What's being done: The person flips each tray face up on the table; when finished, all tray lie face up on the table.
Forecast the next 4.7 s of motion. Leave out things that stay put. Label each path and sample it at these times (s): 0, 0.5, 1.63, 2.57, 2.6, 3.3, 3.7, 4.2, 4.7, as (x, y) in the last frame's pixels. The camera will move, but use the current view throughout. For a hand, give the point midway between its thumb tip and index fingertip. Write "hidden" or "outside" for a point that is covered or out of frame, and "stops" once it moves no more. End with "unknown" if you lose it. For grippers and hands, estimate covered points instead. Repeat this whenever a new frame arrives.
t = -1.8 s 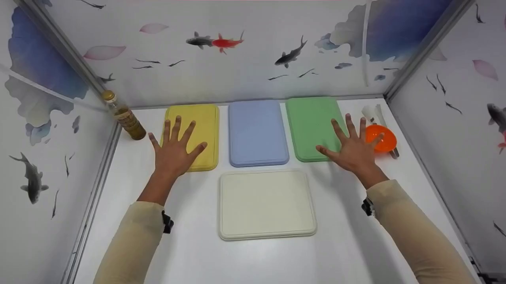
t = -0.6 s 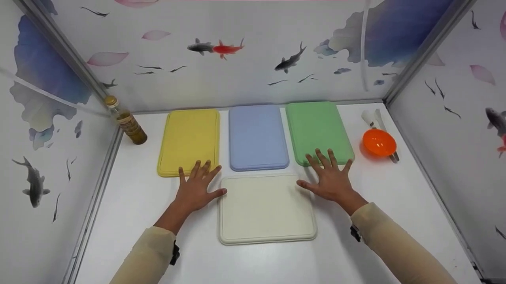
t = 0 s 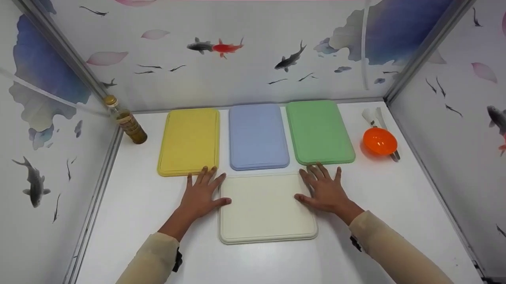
cream tray: (268, 208) (268, 205) (266, 202) (263, 183) (264, 183) (268, 177) (269, 175) (275, 172) (282, 171)
left hand: (232, 187) (233, 186) (234, 184) (234, 165) (235, 163) (255, 152) (265, 147) (276, 146) (273, 145)
right hand: (301, 183) (303, 182) (300, 193) (292, 188) (292, 188) (279, 181) (274, 173) (278, 146) (275, 143)

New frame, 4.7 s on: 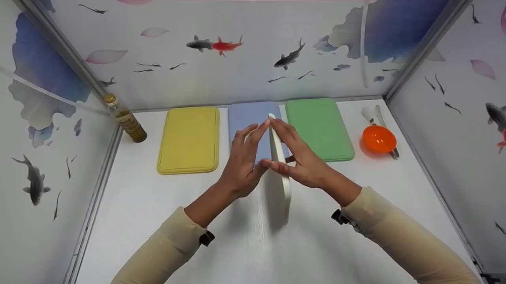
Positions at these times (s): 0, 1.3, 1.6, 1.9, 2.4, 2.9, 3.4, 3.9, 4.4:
cream tray: (281, 168) (296, 171) (300, 172) (299, 172) (295, 174) (290, 178) (292, 178) (288, 179) (274, 178)
left hand: (272, 142) (272, 168) (276, 174) (277, 178) (274, 180) (271, 179) (270, 180) (260, 177) (243, 174)
right hand: (275, 140) (301, 142) (309, 142) (310, 143) (309, 145) (311, 151) (321, 153) (317, 154) (308, 172)

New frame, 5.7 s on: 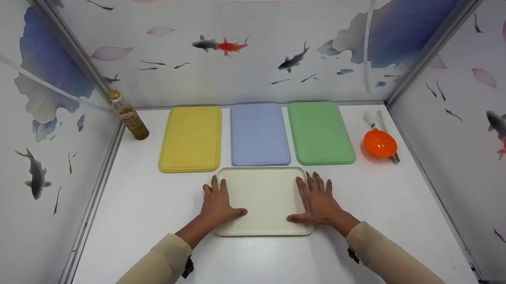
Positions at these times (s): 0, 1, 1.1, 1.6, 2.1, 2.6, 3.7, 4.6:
right hand: (296, 197) (295, 197) (295, 197) (295, 197) (294, 194) (274, 168) (220, 164) (213, 163)

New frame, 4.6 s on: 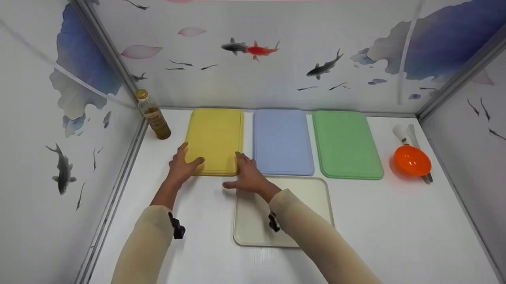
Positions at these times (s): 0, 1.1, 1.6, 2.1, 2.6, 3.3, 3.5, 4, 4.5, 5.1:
yellow tray: (213, 141) (207, 134) (206, 129) (209, 126) (213, 124) (219, 124) (220, 124) (221, 125) (225, 125) (231, 127)
left hand: (199, 151) (187, 138) (190, 135) (200, 133) (210, 134) (221, 134) (225, 134) (224, 134) (228, 133) (217, 139)
right hand: (234, 168) (226, 169) (226, 166) (224, 167) (223, 159) (223, 126) (222, 124) (220, 122) (224, 124) (239, 124)

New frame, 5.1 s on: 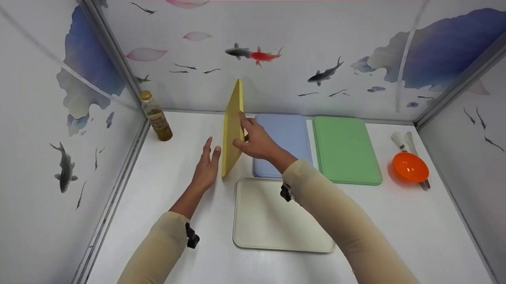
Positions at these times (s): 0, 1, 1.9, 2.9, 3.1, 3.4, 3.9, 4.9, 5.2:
yellow tray: (233, 129) (232, 131) (215, 144) (211, 145) stops
left hand: (219, 141) (219, 150) (203, 162) (203, 164) (203, 163) (204, 163) (203, 164) (205, 154) (232, 151)
right hand: (241, 127) (251, 132) (232, 163) (231, 166) (231, 165) (231, 165) (230, 165) (246, 161) (271, 155)

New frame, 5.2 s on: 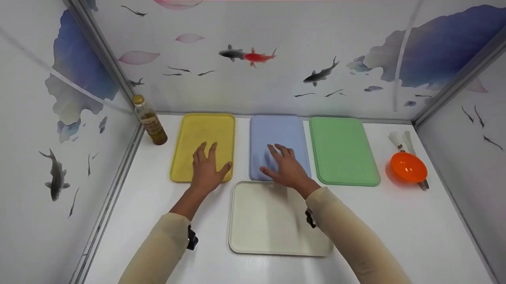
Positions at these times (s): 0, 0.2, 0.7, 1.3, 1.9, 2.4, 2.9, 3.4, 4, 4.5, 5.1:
blue tray: (279, 148) (279, 148) (279, 148) (279, 149) (280, 149) (278, 146) (274, 139) (273, 133) stops
left hand: (228, 154) (247, 158) (259, 164) (258, 166) (261, 163) (262, 158) (260, 151) (262, 145) (270, 143) (277, 143) (274, 142)
right hand: (268, 158) (284, 158) (299, 163) (305, 166) (301, 164) (300, 163) (294, 162) (289, 160) (286, 157) (281, 157) (282, 136)

